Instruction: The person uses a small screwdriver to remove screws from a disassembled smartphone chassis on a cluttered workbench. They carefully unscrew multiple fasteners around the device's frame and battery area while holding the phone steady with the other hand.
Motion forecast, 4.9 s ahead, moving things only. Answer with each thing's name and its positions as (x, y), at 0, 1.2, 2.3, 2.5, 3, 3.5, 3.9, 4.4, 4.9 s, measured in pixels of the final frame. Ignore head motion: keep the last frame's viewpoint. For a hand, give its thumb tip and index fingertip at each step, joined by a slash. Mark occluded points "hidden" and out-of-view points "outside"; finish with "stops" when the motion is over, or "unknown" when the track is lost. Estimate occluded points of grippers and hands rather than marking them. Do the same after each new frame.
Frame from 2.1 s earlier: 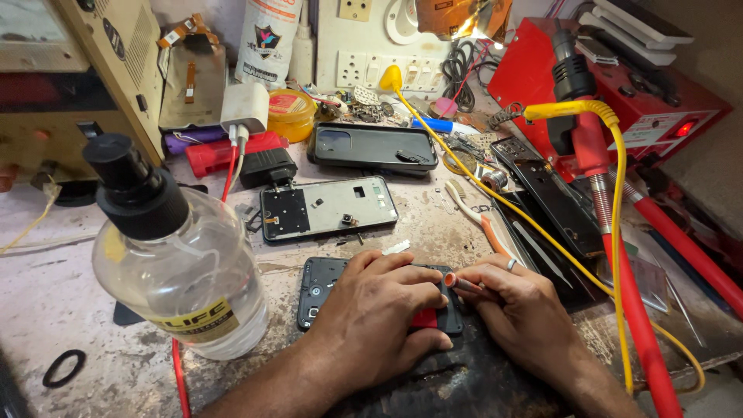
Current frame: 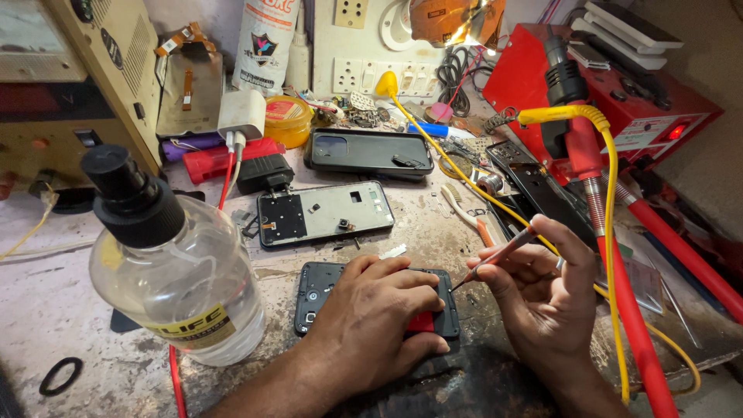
small red-handled screwdriver: (497, 254) (499, 254) (486, 254) (485, 252) (479, 254) (479, 255) (480, 257) (486, 257) (471, 262)
left hand: (445, 357)/(434, 309) (450, 355)/(445, 296) (446, 357)/(441, 304) stops
right hand: (484, 273)/(538, 221) (484, 274)/(539, 222) (467, 279)/(515, 224) (469, 282)/(513, 226) (467, 281)/(506, 224) (469, 276)/(500, 231) (465, 281)/(504, 224) (461, 282)/(510, 222) (459, 285)/(498, 226)

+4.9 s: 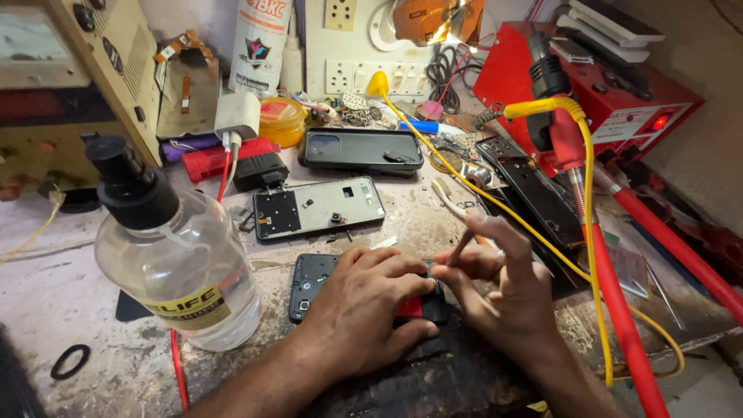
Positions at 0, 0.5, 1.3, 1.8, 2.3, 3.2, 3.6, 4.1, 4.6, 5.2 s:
small red-handled screwdriver: (457, 248) (470, 241) (452, 300) (445, 283) (446, 280) (499, 232) (481, 246) (476, 247) (471, 248) (464, 237)
left hand: (433, 338)/(430, 288) (431, 324)/(419, 279) (427, 322)/(418, 269) (422, 332)/(416, 289) (424, 331)/(415, 282) stops
right hand: (447, 271)/(481, 213) (465, 244)/(468, 233) (463, 303)/(451, 294) (447, 284)/(440, 273) (448, 285)/(438, 274) (485, 253)/(524, 202) (461, 265)/(519, 214) (458, 265)/(511, 216) (459, 268)/(500, 221) (447, 260)/(490, 211)

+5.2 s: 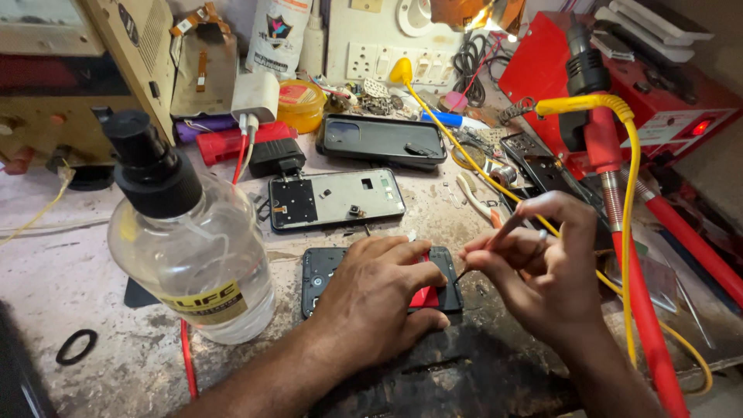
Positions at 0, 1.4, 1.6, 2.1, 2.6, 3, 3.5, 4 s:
small red-handled screwdriver: (492, 242) (495, 256) (493, 254) (522, 226) (521, 205) (521, 207) (531, 238) (516, 250)
left hand: (445, 334)/(438, 287) (450, 334)/(437, 292) (447, 335)/(436, 291) (448, 335)/(438, 288) (453, 342)/(438, 232) (450, 342)/(429, 225) (458, 320)/(445, 254) (458, 311)/(451, 293)
right hand: (472, 265)/(524, 216) (473, 280)/(523, 231) (476, 278)/(522, 234) (505, 244)/(569, 194) (501, 223)/(556, 171) (501, 223)/(558, 171) (510, 255)/(584, 193) (494, 270)/(565, 205)

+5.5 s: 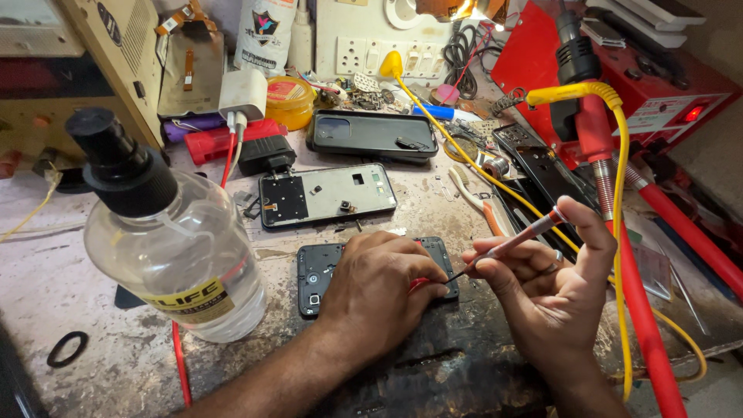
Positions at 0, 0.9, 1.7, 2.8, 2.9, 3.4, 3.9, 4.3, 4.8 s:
small red-handled screwdriver: (509, 244) (508, 251) (510, 252) (487, 269) (485, 266) stops
left hand: (446, 294)/(440, 284) (433, 278)/(435, 278) (434, 278)/(435, 278) (438, 288)/(435, 285) (440, 289)/(436, 286) (438, 296)/(432, 289) (434, 277)/(432, 278) (435, 281)/(430, 280) (423, 261)/(412, 259)
right hand: (485, 267)/(559, 204) (488, 274)/(554, 210) (488, 275)/(556, 212) (504, 259)/(544, 232) (496, 256)/(535, 228) (466, 283)/(526, 228) (470, 284)/(523, 228) (472, 288)/(521, 241) (474, 286)/(520, 237)

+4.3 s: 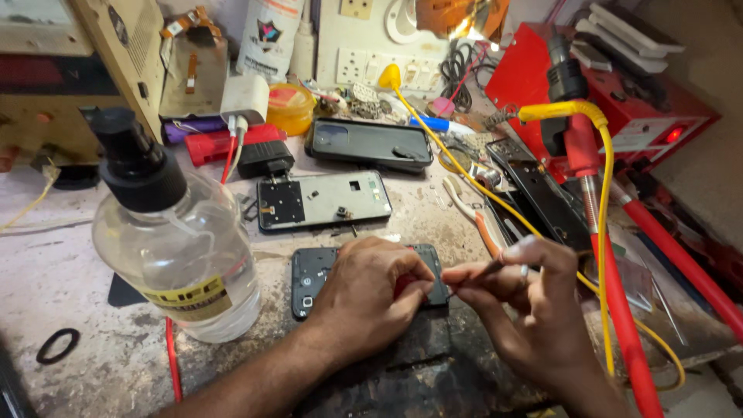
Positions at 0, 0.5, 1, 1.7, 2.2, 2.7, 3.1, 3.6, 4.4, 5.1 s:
small red-handled screwdriver: (482, 272) (481, 268) (491, 259) (514, 257) (513, 258) (509, 265) (506, 269) (503, 269) (501, 265) (468, 266)
left hand: (428, 284)/(423, 284) (417, 266)/(407, 263) (429, 288)/(422, 283) (438, 291)/(422, 283) (437, 291)/(424, 283) (434, 293)/(420, 288) (434, 295)/(419, 291) (434, 297)/(420, 292) (440, 317)/(425, 265) (412, 301)/(429, 278)
right hand: (464, 292)/(511, 247) (466, 290)/(510, 243) (466, 283)/(527, 232) (478, 268)/(576, 231) (476, 270)/(570, 233) (470, 276)/(567, 248) (467, 281)/(562, 246) (465, 285)/(556, 245) (469, 281)/(557, 239) (461, 285)/(506, 234)

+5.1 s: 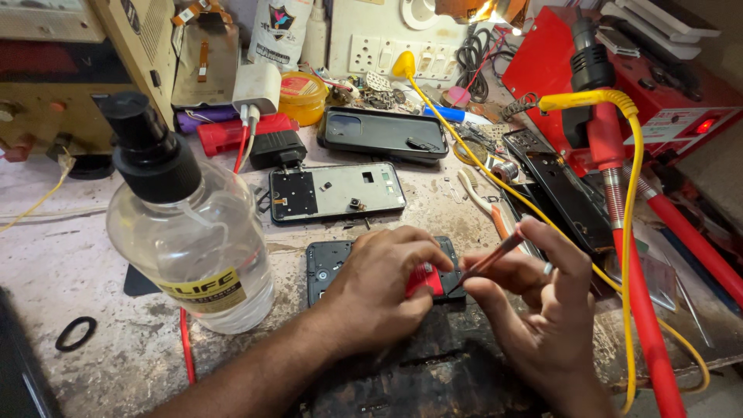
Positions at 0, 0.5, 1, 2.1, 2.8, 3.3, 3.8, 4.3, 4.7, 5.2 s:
small red-handled screwdriver: (486, 260) (490, 261) (488, 258) (483, 264) (525, 238) (538, 203) (519, 208) (516, 213) (502, 220) (500, 220)
black smartphone with red battery: (385, 273) (386, 273) (386, 272) (383, 272) (384, 276) (395, 293) stops
left hand: (427, 296)/(445, 272) (440, 309)/(434, 257) (441, 314)/(429, 274) (443, 307)/(423, 261) (442, 314)/(415, 251) (453, 342)/(435, 256) (452, 347)/(434, 247) (451, 351)/(432, 261) stops
right hand: (479, 280)/(529, 227) (472, 271)/(524, 227) (466, 285)/(515, 232) (466, 294)/(515, 251) (496, 262)/(573, 212) (509, 221)/(572, 174) (496, 223)/(551, 178) (489, 233)/(557, 172) (476, 241)/(542, 181) (476, 240)/(541, 180)

